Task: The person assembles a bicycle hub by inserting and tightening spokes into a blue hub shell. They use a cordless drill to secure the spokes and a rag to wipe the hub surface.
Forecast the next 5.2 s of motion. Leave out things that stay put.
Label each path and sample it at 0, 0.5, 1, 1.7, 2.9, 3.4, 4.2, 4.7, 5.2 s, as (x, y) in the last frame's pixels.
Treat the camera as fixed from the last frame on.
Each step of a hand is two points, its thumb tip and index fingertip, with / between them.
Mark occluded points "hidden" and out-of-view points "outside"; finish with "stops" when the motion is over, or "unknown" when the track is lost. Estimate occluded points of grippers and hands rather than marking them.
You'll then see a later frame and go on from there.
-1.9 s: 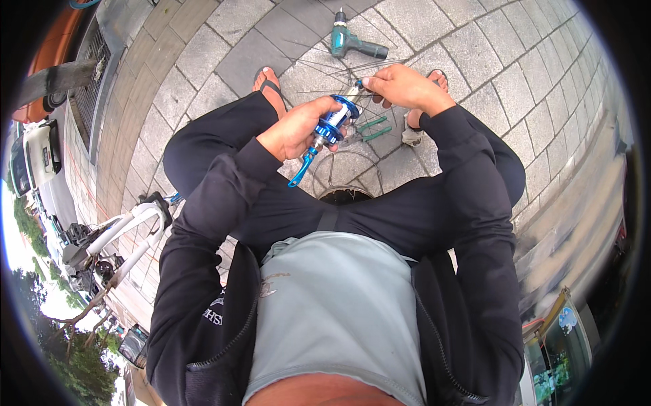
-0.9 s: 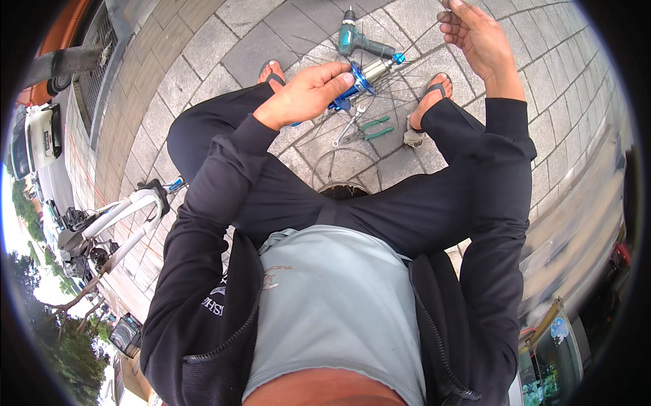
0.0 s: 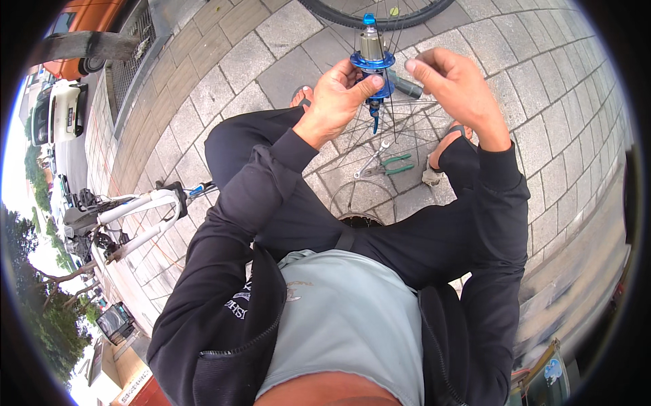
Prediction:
blue bicycle hub: (372, 69) (350, 54) (361, 77) (366, 76) (368, 85) (365, 78) (382, 118) (385, 91) (387, 99)
small bunch of black spokes: (395, 71) (389, 95) (394, 33) (466, 40) hidden hidden hidden hidden hidden
thin black spoke: hidden hidden hidden hidden hidden hidden (454, 60) (476, 81) hidden
left hand: (382, 79)/(380, 65) (355, 60)/(353, 48) (376, 98)/(371, 66) (383, 95)/(374, 68) (381, 98)/(380, 75) (378, 97)/(377, 69) (391, 138)/(390, 98) (392, 115)/(387, 83) (386, 123)/(396, 87)
right hand: (409, 66)/(415, 60) (403, 116)/(407, 110) (411, 47)/(391, 61) (490, 28)/(477, 18) (394, 73)/(397, 57) (405, 100)/(403, 88) (432, 40)/(414, 53) (495, 46)/(466, 45) (451, 74)/(438, 60)

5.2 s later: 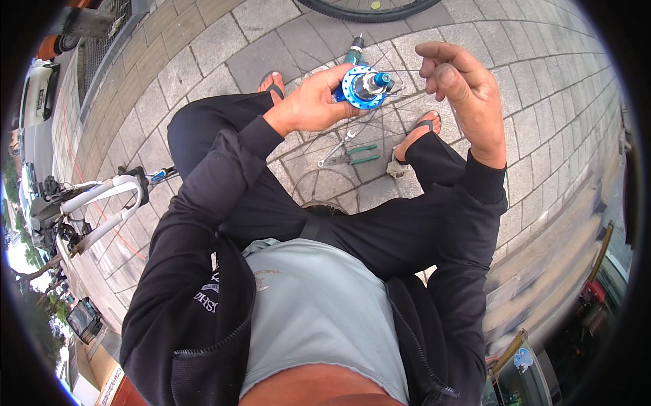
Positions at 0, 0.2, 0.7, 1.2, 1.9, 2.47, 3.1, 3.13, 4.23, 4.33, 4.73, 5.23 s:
blue bicycle hub: (361, 87) (360, 85) (351, 70) (357, 92) (367, 98) (369, 92) (300, 48) (298, 47) (345, 92) (347, 99) (351, 119) (338, 117)
thin black spoke: hidden (418, 74) (418, 72) (423, 80) hidden hidden (358, 69) (356, 68) (363, 92) (366, 98) (391, 66) hidden
left hand: (358, 111)/(372, 77) (360, 111)/(369, 79) (368, 94)/(359, 70) (350, 116)/(354, 91) (360, 119)/(366, 92) (374, 124)/(378, 84) (318, 45)/(322, 40) (318, 43)/(322, 40) (365, 109)/(366, 102) (366, 119)/(370, 111) (362, 148)/(370, 137) (342, 136)/(336, 125)
right hand: (435, 68)/(421, 54) (425, 64)/(423, 58) (441, 83)/(443, 79) (457, 86)/(459, 88) (388, 94)/(386, 71) (411, 93)/(405, 79) (377, 103)/(370, 98) (378, 101)/(371, 95) (381, 54)/(376, 54) (375, 50)/(369, 52) (409, 18)/(405, 29) (513, 14)/(502, 9)

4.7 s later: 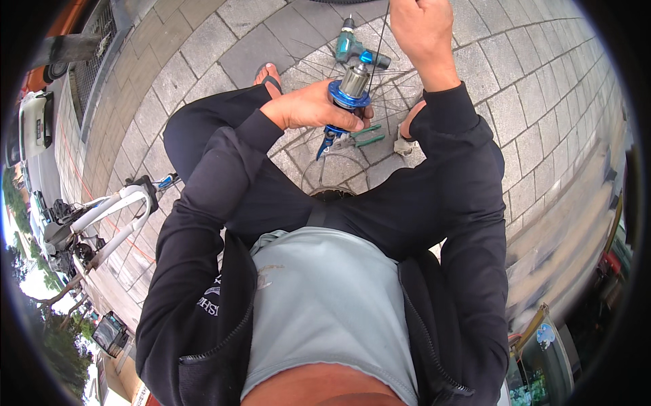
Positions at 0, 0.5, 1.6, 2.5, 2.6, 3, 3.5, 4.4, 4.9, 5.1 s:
blue bicycle hub: (347, 99) (334, 99) (333, 46) (243, 34) (249, 39) (297, 28) (326, 21) outside (349, 47) (348, 65)
dirty white rag: (404, 146) (404, 146) (404, 146) (405, 137) (405, 135) (397, 103) outside (385, 18) (375, 15) (361, 29)
left hand: (361, 128)/(369, 115) (341, 119)/(333, 108) (344, 65)/(340, 46) (266, 24)/(256, 15) (271, 36)/(262, 25) (323, 41)/(306, 22) (356, 43)/(353, 2) outside (350, 66)/(365, 36) (330, 100)/(354, 75)
right hand: outside/(389, 2) outside (336, 59)/(349, 47) (396, 157)/(414, 140) (396, 152)/(414, 137) (408, 104)/(411, 110) outside outside (385, 27)/(366, 7) (381, 36)/(351, 22)

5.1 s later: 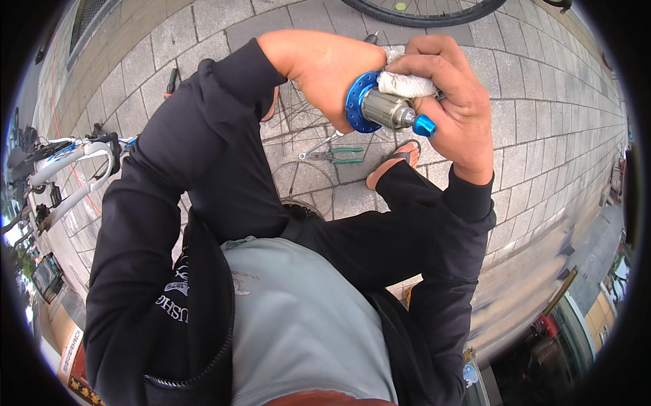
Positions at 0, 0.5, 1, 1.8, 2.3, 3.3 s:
blue bicycle hub: (368, 103) (388, 87) (389, 45) (395, 50) (380, 31) (386, 8)
dirty white rag: (405, 81) (442, 65) (414, 57) (435, 66) (405, 54) (511, 78)
left hand: (337, 134)/(370, 114) (375, 111)/(406, 81) (382, 55)/(394, 29) (376, 85)/(403, 58) (376, 57)/(383, 31) (393, 27)/(376, 4)
right hand: (420, 96)/(400, 71) (444, 55)/(455, 41) (425, 66)/(425, 27) (397, 82)/(429, 48) (387, 59)/(402, 43) (544, 99)/(539, 79)

